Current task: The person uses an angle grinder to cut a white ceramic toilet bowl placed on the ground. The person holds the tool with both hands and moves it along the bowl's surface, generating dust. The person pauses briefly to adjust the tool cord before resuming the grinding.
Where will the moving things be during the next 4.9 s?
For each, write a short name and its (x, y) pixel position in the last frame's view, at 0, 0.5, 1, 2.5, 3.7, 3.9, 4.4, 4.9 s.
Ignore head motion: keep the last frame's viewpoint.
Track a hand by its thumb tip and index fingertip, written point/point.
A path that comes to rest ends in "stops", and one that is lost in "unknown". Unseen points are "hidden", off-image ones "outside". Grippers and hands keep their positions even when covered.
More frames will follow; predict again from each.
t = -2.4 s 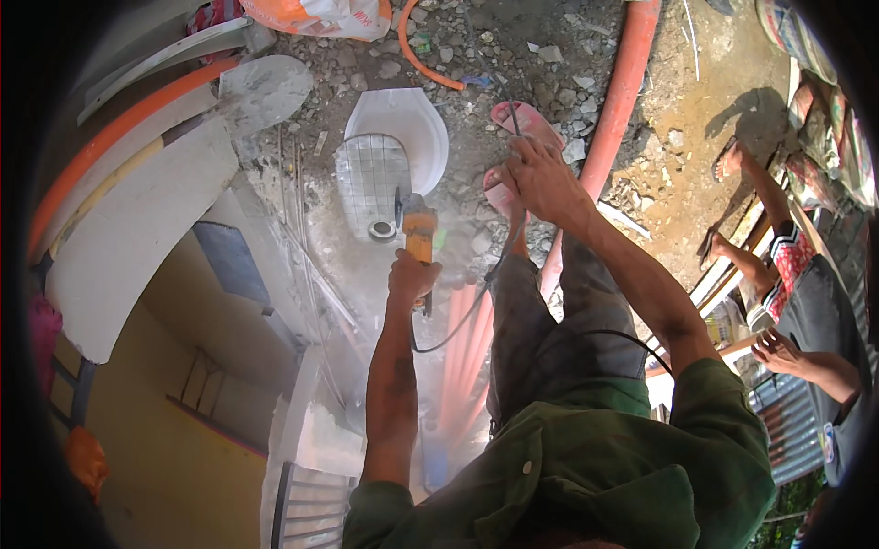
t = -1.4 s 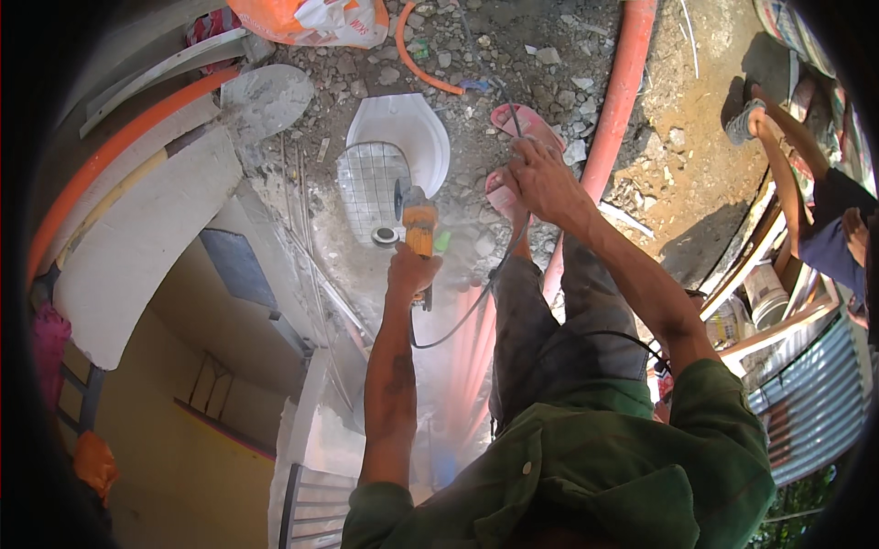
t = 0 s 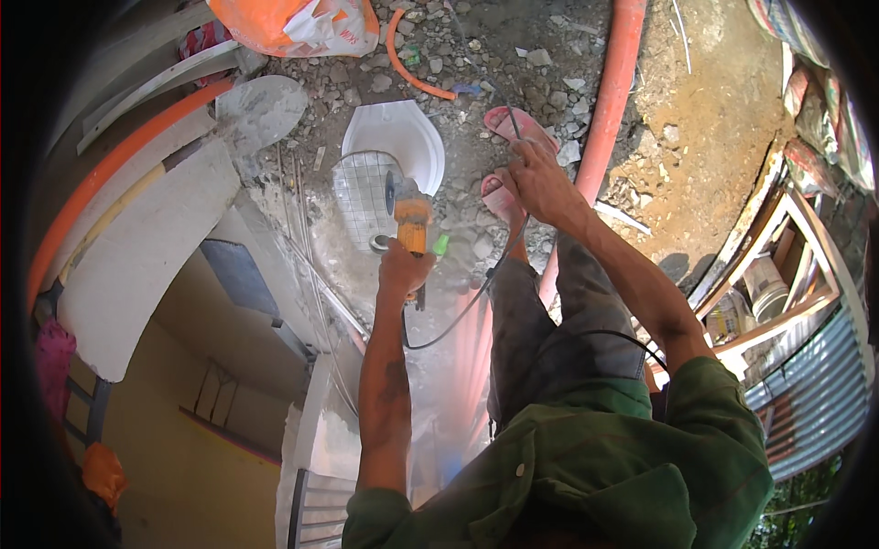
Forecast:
orange angle grinder: (411, 220) (413, 211) (413, 206) (417, 230) (434, 298) (426, 298) (427, 291) (414, 309)
black power cord: (490, 279) (487, 273) (490, 269) (491, 273) (516, 304) (516, 302) (503, 299) (465, 296)
left hand: (433, 255)/(399, 247) (433, 246)/(401, 240) (434, 242)/(400, 236) (435, 267)/(406, 257) (463, 315)/(455, 316) (457, 313)/(452, 315) (449, 305)/(438, 311) (429, 313)/(440, 305)
right hand: (508, 178)/(516, 174) (513, 169)/(518, 163) (516, 169)/(523, 164) (511, 182)/(515, 177) (504, 217)/(505, 205) (504, 214)/(506, 203) (499, 227)/(505, 217) (455, 269)/(447, 255)

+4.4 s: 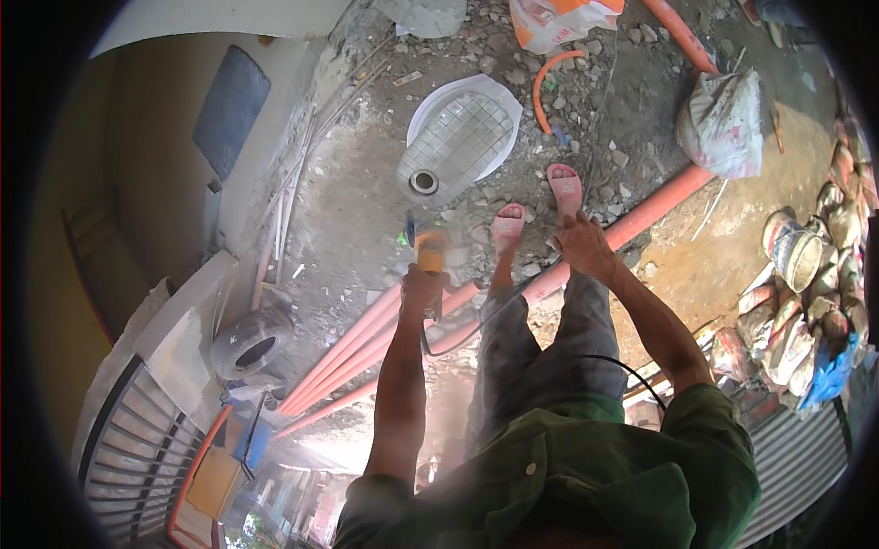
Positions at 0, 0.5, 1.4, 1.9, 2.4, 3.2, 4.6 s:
orange angle grinder: (430, 253) (418, 258) (432, 276) (433, 237) (425, 214) (422, 213) (428, 224)
black power cord: (514, 296) (508, 270) (518, 206) (502, 185) (509, 185) stops
left hand: (444, 277)/(422, 277) (435, 269)/(446, 270) (447, 266)/(454, 260) (443, 223)/(443, 221) (436, 199)/(432, 201) (434, 201)/(437, 203) (439, 211)/(440, 212)
right hand: (556, 239)/(561, 235) (520, 242)/(523, 228) (496, 297)/(473, 251) (476, 266)/(470, 221) (468, 242)/(460, 205) (468, 242)/(456, 207) (476, 249)/(461, 212)

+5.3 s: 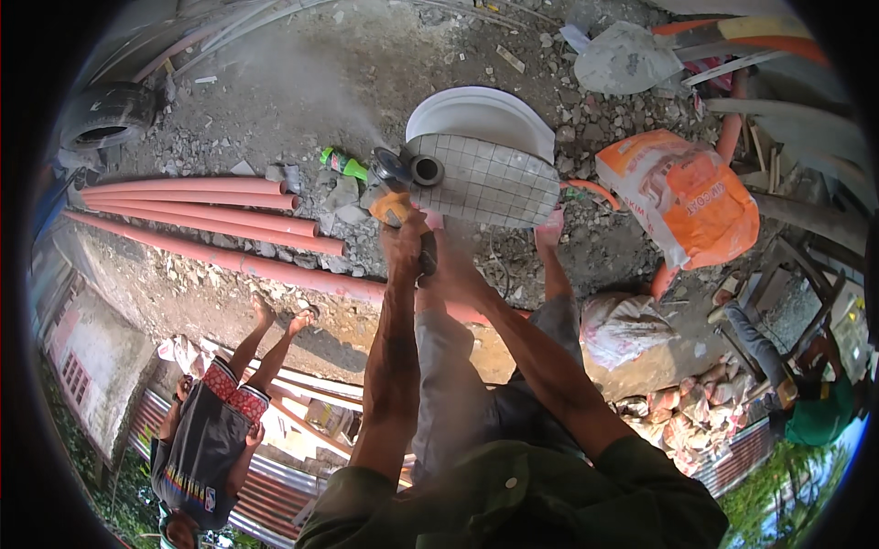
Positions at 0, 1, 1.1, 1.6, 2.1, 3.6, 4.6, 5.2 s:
orange angle grinder: (394, 210) (398, 222) (399, 221) (406, 222) (403, 244) (397, 239) (390, 232) (389, 228)
black power cord: (503, 269) (512, 266) (514, 265) (521, 266) (529, 271) hidden (441, 253) (444, 252)
left hand: (418, 213)/(414, 209) (409, 222)/(412, 221) (415, 214)/(418, 217) (425, 214)/(426, 220) (410, 241)/(426, 242) (379, 287)/(386, 242) (376, 274)/(373, 244) (377, 274)/(370, 251)
right hand: (417, 283)/(433, 229) (428, 289)/(437, 240) (433, 285)/(442, 236) (442, 282)/(449, 226) (451, 302)/(452, 242) unknown

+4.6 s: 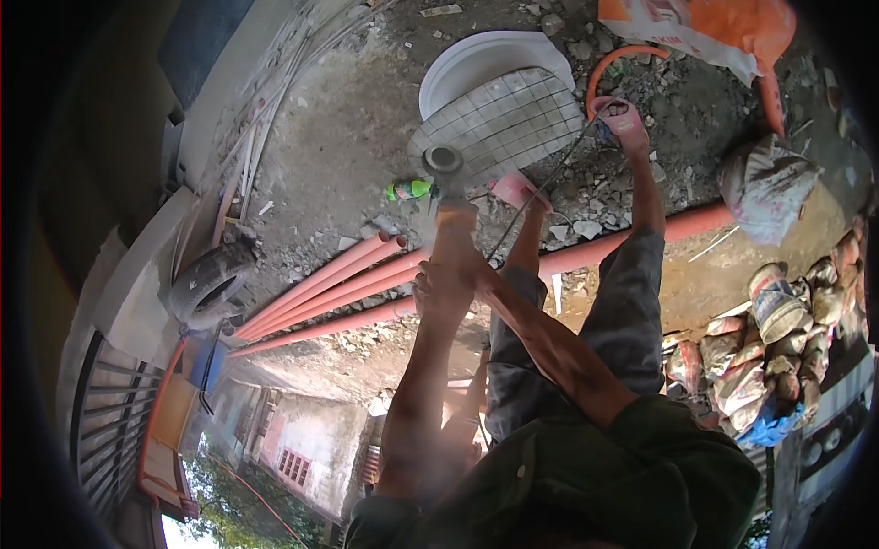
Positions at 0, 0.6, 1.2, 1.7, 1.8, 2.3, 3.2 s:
orange angle grinder: (455, 229) (452, 226) (466, 237) (443, 239) (458, 254) (556, 415) outside
black power cord: (519, 217) (520, 214) (546, 229) (590, 351) (601, 390) (699, 483) (648, 443)
left hand: (460, 274)/(442, 249) (461, 273)/(446, 256) (490, 294)/(456, 266) (483, 266)/(485, 259) (505, 290)/(503, 288) (580, 390)/(584, 375) outside/(669, 543)
right hand: (454, 227)/(435, 242) (452, 227)/(434, 239) (457, 248)/(445, 249) (545, 363)/(525, 334) (577, 370)/(550, 368) (656, 486)/(637, 484) (816, 249)/(814, 230)

